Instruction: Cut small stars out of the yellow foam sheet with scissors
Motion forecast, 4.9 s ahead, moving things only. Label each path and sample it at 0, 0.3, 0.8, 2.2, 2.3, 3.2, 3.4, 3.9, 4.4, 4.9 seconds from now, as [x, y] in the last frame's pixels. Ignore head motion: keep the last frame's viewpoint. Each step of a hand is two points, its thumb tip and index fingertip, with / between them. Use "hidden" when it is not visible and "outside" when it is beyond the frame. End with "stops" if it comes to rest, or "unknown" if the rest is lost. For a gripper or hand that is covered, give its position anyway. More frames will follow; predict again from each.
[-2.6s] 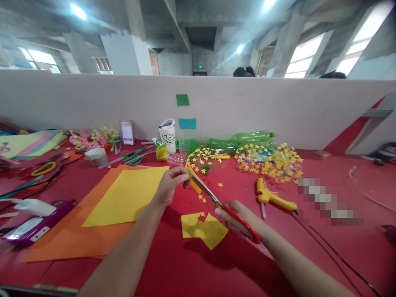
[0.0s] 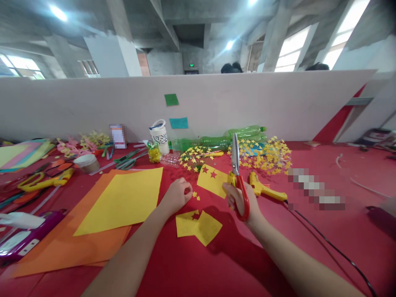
red-handled scissors: [238, 177] [239, 176] [228, 184] [213, 200] stops
yellow foam piece with star cutouts: [213, 181] [213, 180] [204, 187] [175, 168] [175, 168] [174, 167] [174, 167] [174, 168] stops
left hand: [191, 192]/[192, 194] [190, 197]/[200, 192] [207, 194]/[211, 197] [185, 176]/[185, 176] [186, 176]/[186, 174] [183, 175]/[184, 174] stops
right hand: [224, 185]/[233, 195] [224, 184]/[233, 193] [217, 191]/[224, 200] [205, 208]/[215, 216] [205, 207]/[214, 216] [205, 207]/[214, 217] stops

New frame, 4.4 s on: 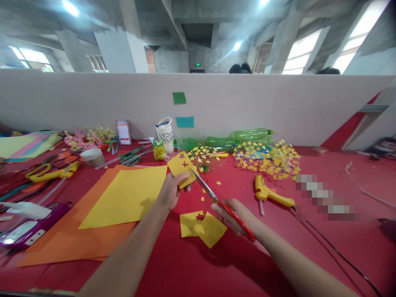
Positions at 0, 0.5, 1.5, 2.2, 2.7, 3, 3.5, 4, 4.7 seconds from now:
yellow foam piece with star cutouts: [181, 168] [180, 169] [180, 170] [184, 174] [185, 174] [186, 175] [186, 175] [184, 164] [184, 162]
left hand: [190, 174]/[191, 175] [189, 173]/[189, 175] [188, 173]/[188, 176] [192, 175]/[193, 170] [194, 176]/[196, 176] [194, 177]/[197, 183] [194, 178]/[195, 184] [188, 172]/[188, 169] [187, 171]/[185, 166]

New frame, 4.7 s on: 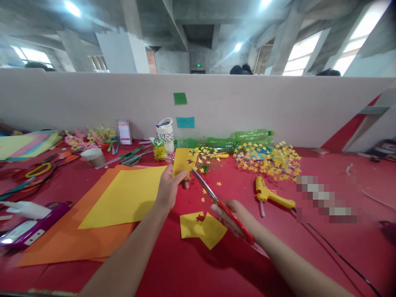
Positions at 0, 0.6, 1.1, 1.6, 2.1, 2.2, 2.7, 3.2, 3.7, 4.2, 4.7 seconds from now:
left hand: [188, 172]/[185, 167] [192, 173]/[194, 172] [188, 172]/[187, 173] [202, 186]/[202, 186] [188, 173]/[196, 177] [188, 172]/[195, 178] [190, 171]/[189, 177] [188, 173]/[187, 179] stops
right hand: [210, 208]/[221, 221] [211, 209]/[221, 219] [213, 207]/[221, 220] [218, 202]/[223, 220] [211, 209]/[223, 218] [210, 210]/[223, 218] [212, 209]/[222, 220] [212, 211]/[220, 222] [213, 208]/[220, 223] [215, 208]/[224, 223] [215, 211]/[226, 223]

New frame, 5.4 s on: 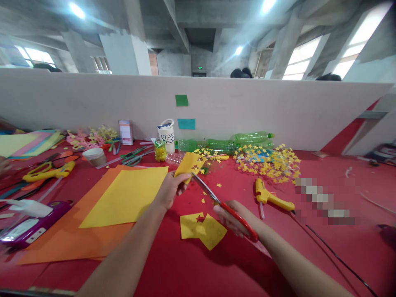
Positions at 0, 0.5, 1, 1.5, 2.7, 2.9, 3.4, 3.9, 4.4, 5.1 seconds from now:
yellow foam piece with star cutouts: [189, 166] [188, 167] [187, 167] [187, 166] [195, 166] [197, 168] [197, 168] stops
left hand: [190, 175]/[187, 180] [195, 176]/[195, 188] [193, 176]/[194, 183] [192, 176]/[192, 180] [187, 171]/[188, 176] stops

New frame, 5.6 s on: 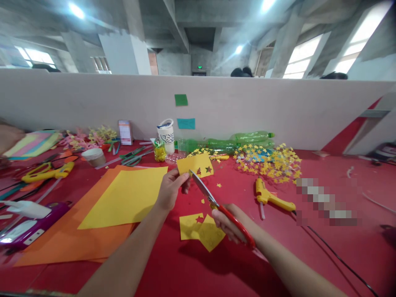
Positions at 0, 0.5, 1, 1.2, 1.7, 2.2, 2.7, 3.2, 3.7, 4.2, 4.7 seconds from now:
yellow foam piece with star cutouts: [195, 167] [196, 165] [196, 166] [196, 166] [197, 166] [197, 165] [197, 166] [198, 167] [200, 171] [195, 173] [195, 176]

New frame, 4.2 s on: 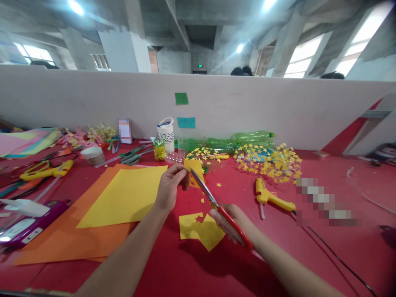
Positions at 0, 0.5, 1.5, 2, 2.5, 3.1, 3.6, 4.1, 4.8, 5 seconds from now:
left hand: [186, 171]/[186, 174] [188, 171]/[187, 175] [187, 172]/[187, 176] [185, 172]/[184, 174] [189, 174]/[190, 178] [190, 178]/[191, 178] [190, 178]/[192, 177] [189, 176]/[190, 178] stops

